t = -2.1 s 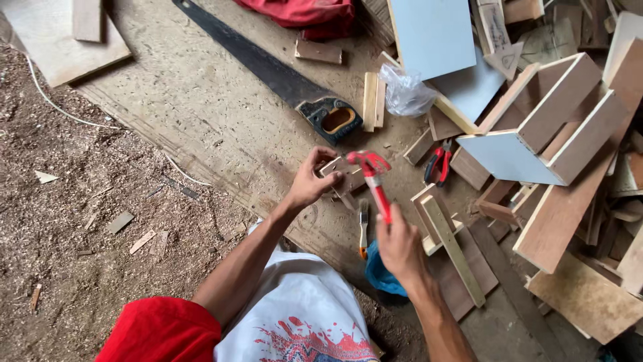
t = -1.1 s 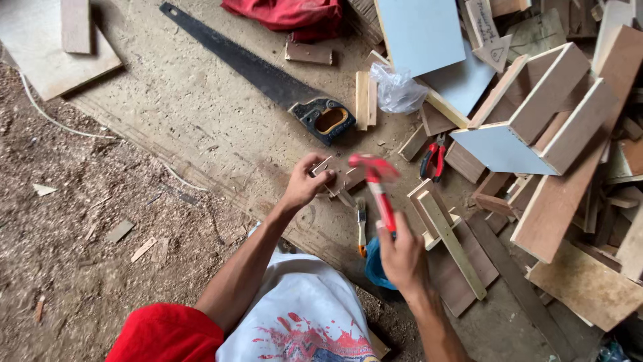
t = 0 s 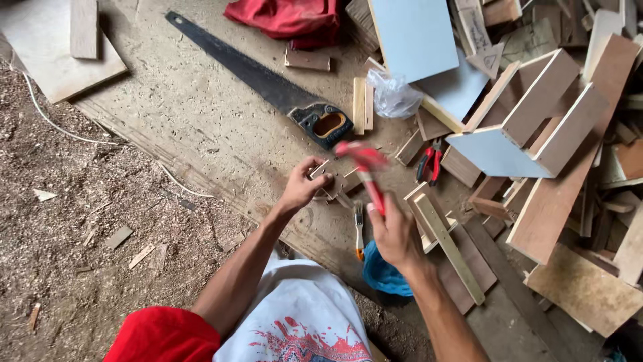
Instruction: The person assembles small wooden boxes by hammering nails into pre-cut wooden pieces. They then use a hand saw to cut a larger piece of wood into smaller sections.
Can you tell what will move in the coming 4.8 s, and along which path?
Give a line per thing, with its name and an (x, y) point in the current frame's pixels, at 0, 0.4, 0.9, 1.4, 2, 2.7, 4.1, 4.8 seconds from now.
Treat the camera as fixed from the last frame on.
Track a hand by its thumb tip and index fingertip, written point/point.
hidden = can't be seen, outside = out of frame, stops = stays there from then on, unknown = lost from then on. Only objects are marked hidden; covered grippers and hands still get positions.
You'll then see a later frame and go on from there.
red claw hammer: (370, 185) (366, 179) (401, 174) (417, 199) (378, 217) (375, 220) (416, 212) (416, 212)
small open wooden box: (323, 179) (324, 178) (332, 179) (324, 198) (321, 203) (348, 159) stops
left hand: (328, 173)/(326, 164) (329, 174)/(328, 166) (339, 178)/(332, 159) (317, 178)/(323, 180) (287, 188)/(294, 192) (347, 200)/(346, 197) (390, 236)/(384, 224) (404, 246)/(398, 231)
right hand: (370, 202)/(376, 201) (370, 201)/(379, 200) (399, 202)/(405, 192) (411, 205)/(404, 216) (375, 221)/(370, 233) (366, 226)/(369, 232) (390, 245)/(393, 230) (399, 259)/(400, 237)

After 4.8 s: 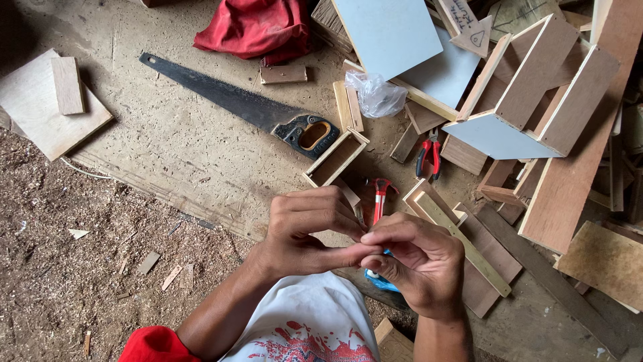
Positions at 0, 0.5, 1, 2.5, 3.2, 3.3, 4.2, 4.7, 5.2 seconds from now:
small open wooden box: (336, 158) (336, 158) (336, 158) (336, 158) (338, 152) (339, 153) (392, 136) (358, 138) (363, 150)
left hand: (371, 249)/(360, 234) (375, 253)/(364, 240) (381, 261)/(365, 252) (276, 198)/(285, 201) (299, 173)/(302, 168) (302, 173)/(303, 169) (324, 149)/(332, 159) (332, 139)/(324, 144) (317, 138)/(328, 144)
right hand: (370, 262)/(372, 238) (377, 266)/(381, 244) (375, 278)/(379, 257) (358, 190)/(361, 180) (342, 157)/(348, 165) (341, 157)/(346, 166) (401, 142)/(391, 149) (351, 156)/(363, 155) (347, 175)/(348, 170)

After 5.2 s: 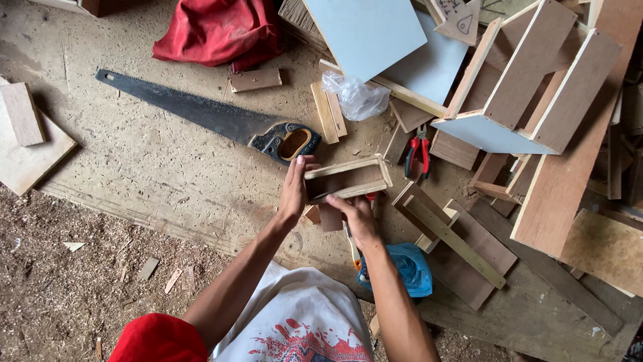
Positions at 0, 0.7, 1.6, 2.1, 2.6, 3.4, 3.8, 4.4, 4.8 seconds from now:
hand saw with black and yellow handle: (218, 118) (218, 118) (218, 118) (242, 160) (236, 174) (240, 170) (232, 169) (206, 158) (216, 144)
small open wooden box: (347, 179) (398, 160) (418, 157) stops
left hand: (299, 162)/(312, 163) (290, 218)/(292, 213) (266, 250)/(263, 259) (247, 255)/(252, 247) (250, 252)/(256, 252) (243, 278)/(246, 272) (239, 283)/(242, 277) (182, 251)/(188, 246) (71, 209)/(71, 208)
right hand: (332, 202)/(334, 192) (386, 168)/(421, 173) (328, 196)/(323, 169) (306, 194)/(311, 190) (308, 183)/(310, 181) (305, 201)/(304, 190) (303, 199)/(303, 187) (288, 195)/(294, 185) (285, 191)/(291, 185)

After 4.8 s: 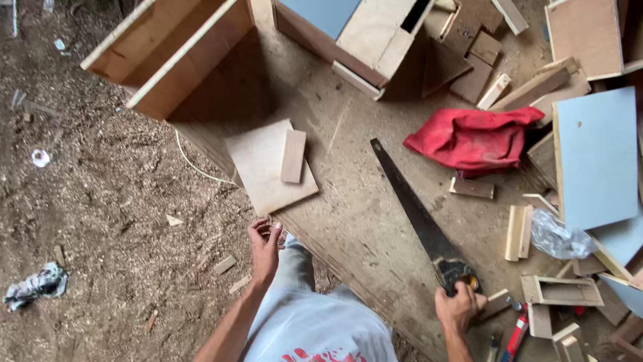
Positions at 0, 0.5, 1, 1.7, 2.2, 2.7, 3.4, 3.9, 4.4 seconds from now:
hand saw with black and yellow handle: (426, 227) (387, 211) (394, 210) (394, 210) (394, 210) (419, 220) (523, 357) outside outside
square plywood sheet: (271, 168) (279, 172) (300, 197) (316, 212) (380, 239) (386, 256) (392, 288) (411, 311) (399, 316)
small flat rectangular wood piece: (293, 156) (302, 167) (325, 180) (347, 190) (363, 197) stops
left hand: (277, 223)/(266, 219) (267, 208)/(251, 205) (308, 237)/(310, 237) (312, 239)/(309, 232) (362, 255)/(362, 246) (359, 263)/(358, 255) (372, 297)/(366, 280) (371, 311)/(359, 297) (376, 308)/(373, 299)
right hand: (442, 285)/(450, 282) (382, 275)/(393, 279) (345, 224)/(349, 241) (355, 210)/(357, 203) (411, 250)/(412, 240) (404, 298)/(404, 287) (481, 335)/(484, 340) outside outside

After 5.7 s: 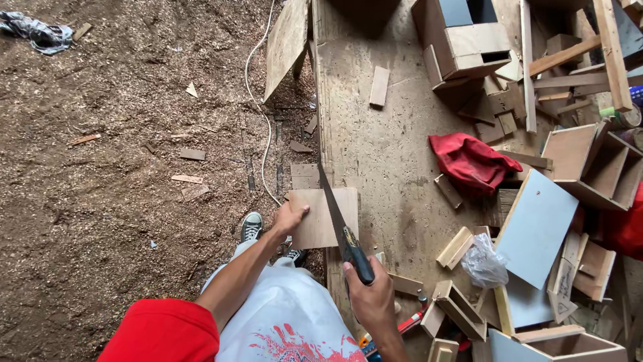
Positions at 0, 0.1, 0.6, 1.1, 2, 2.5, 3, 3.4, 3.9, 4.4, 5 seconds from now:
hand saw with black and yellow handle: (339, 219) (338, 219) (335, 209) (337, 214) (335, 185) (329, 178) (337, 175) (339, 181) (342, 191) (333, 186) (340, 203)
square plywood sheet: (323, 217) (323, 218) (325, 215) (327, 218) (328, 208) (331, 205) (335, 205) (334, 208) (336, 215) stops
left hand: (307, 208)/(296, 208) (308, 208)/(296, 209) (310, 208)/(298, 211) (312, 206)/(299, 207) (314, 201)/(301, 201) (317, 196)/(301, 195) (298, 191)/(301, 202) (316, 202)/(309, 194) (325, 212)/(318, 203) (330, 222)/(314, 209) (329, 218)/(315, 203)
right hand: (347, 264)/(354, 273) (347, 265)/(354, 272) (344, 258)/(350, 267) (359, 270)/(368, 276) (352, 227)/(356, 231) (348, 214)/(353, 217) (358, 221)/(362, 229) (357, 220)/(362, 225) (353, 231)/(361, 227) (346, 222)/(360, 222) (363, 244)/(381, 220)

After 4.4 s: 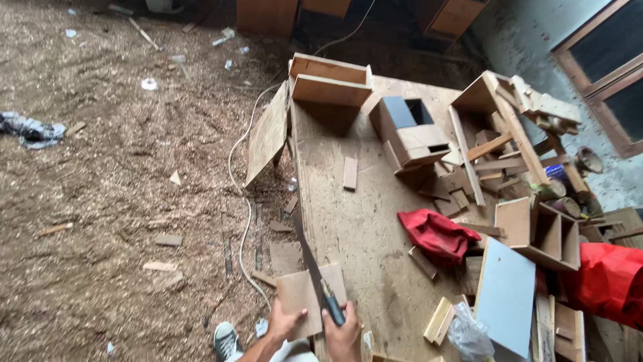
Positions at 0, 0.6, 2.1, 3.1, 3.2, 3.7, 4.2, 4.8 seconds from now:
hand saw with black and yellow handle: (314, 274) (327, 294) (327, 282) (316, 267) (316, 267) (332, 283) (336, 287) (309, 253)
left hand: (306, 310)/(288, 296) (305, 305)/(290, 290) (303, 301)/(284, 287) (303, 302)/(282, 280) (303, 302)/(283, 283) (303, 301)/(285, 286) stops
right hand: (324, 309)/(338, 308) (345, 332)/(360, 306) (346, 302)/(355, 292) (332, 279)/(340, 271) (335, 279)/(342, 270) (358, 299)/(367, 290) (372, 315)/(383, 308) (323, 267)/(331, 261)

